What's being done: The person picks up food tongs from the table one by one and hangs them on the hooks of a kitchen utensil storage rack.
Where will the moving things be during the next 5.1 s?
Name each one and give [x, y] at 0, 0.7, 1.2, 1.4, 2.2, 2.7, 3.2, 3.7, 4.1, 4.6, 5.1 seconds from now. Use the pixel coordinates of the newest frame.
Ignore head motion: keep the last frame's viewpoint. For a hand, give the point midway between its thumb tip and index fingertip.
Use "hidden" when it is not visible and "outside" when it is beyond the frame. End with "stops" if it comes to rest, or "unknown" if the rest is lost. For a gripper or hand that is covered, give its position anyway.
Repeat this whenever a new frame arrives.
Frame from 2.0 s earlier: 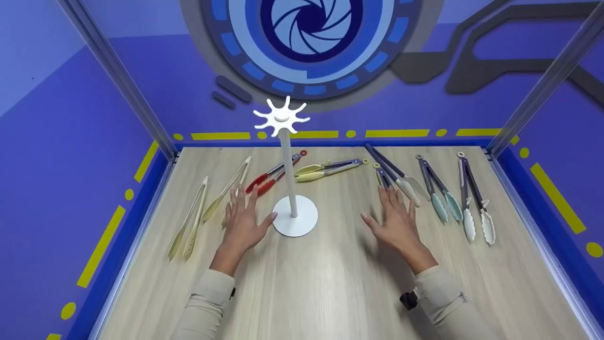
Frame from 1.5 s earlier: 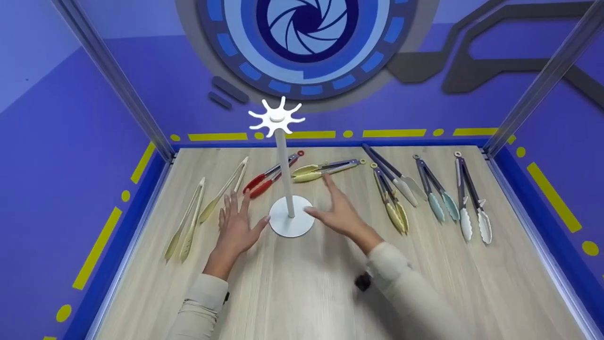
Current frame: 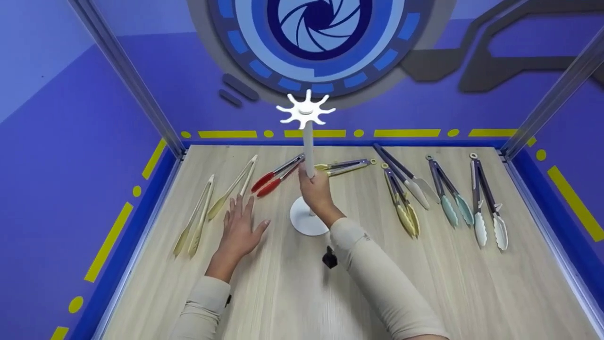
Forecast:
white utensil rack with star-shaped hook top: [310, 165] [383, 165] stops
right hand: [307, 179] [374, 177] [373, 176] [370, 175] [419, 105] [401, 103] stops

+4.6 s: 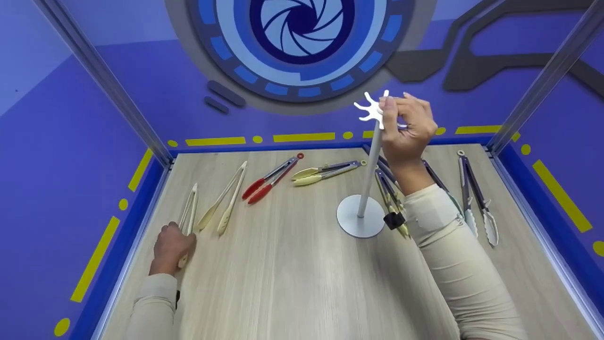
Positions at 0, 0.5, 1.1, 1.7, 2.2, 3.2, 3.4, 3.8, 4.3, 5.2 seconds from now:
cream tongs with gold tips: [186, 224] [185, 223] [184, 221] [181, 209] [204, 189] [279, 159] [298, 153] [320, 150] [328, 145] [342, 149]
left hand: [189, 236] [191, 236] [191, 236] [192, 226] [215, 210] [283, 188] [302, 184] [318, 180] [323, 175] [342, 176]

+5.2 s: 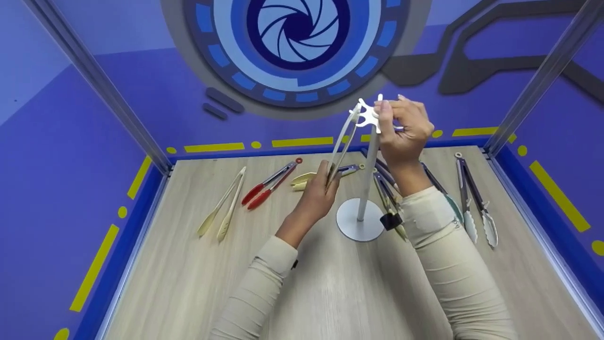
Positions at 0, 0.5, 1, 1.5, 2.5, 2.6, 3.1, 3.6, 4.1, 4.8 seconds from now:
cream tongs with gold tips: [340, 153] [340, 153] [341, 153] [345, 153] [348, 154] [347, 154] [340, 149] [346, 150] [347, 150] [358, 148]
left hand: [341, 180] [343, 179] [348, 179] [352, 178] [357, 186] [356, 187] [342, 180] [349, 186] [351, 182] [340, 186]
right hand: [385, 111] [384, 112] [383, 115] [385, 117] [384, 118] [384, 118] [383, 115] [379, 114] [377, 115] [374, 117]

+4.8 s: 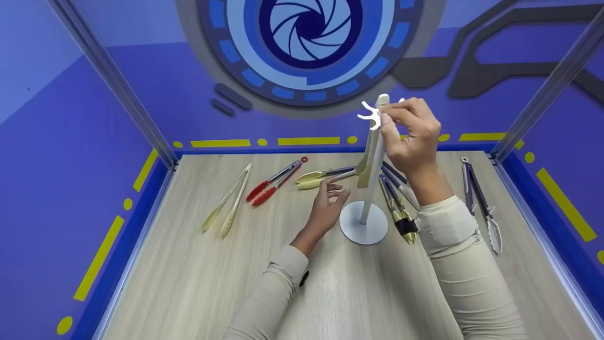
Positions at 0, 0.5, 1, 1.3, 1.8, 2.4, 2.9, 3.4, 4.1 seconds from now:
left hand: [346, 187] [323, 195] [294, 207] [275, 213] [238, 204] [232, 208] stops

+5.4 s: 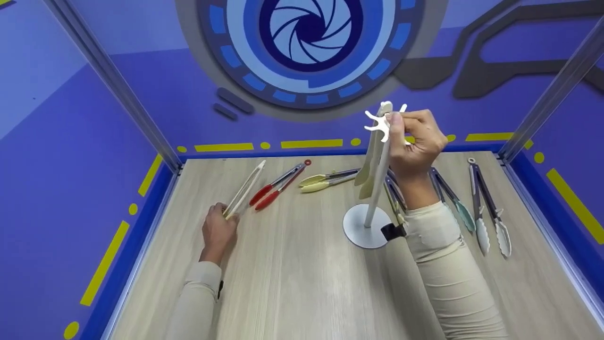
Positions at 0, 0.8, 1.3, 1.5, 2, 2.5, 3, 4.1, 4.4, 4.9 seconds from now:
cream tongs with gold tips: [240, 196] [235, 184] [248, 180] [253, 177] [278, 167] [303, 157] [328, 144] [340, 143] [344, 146] [345, 151]
left hand: [236, 214] [241, 206] [254, 202] [258, 200] [281, 192] [305, 187] [324, 177] [331, 174] [333, 175] [339, 180]

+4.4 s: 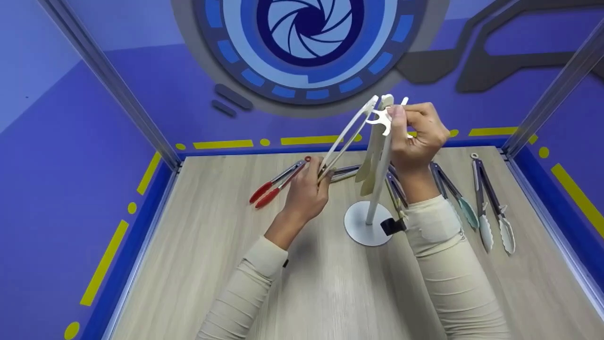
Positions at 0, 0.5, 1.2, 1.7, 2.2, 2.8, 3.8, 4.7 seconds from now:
cream tongs with gold tips: [344, 143] [346, 147] [356, 151] [355, 153] [357, 152] [351, 147] [357, 145] [365, 144]
left hand: [333, 173] [340, 178] [360, 180] [363, 176] [366, 177] [355, 172] [363, 175] [343, 182]
right hand: [399, 115] [396, 115] [393, 115] [392, 116] [397, 111] [395, 113] [393, 114] [386, 117]

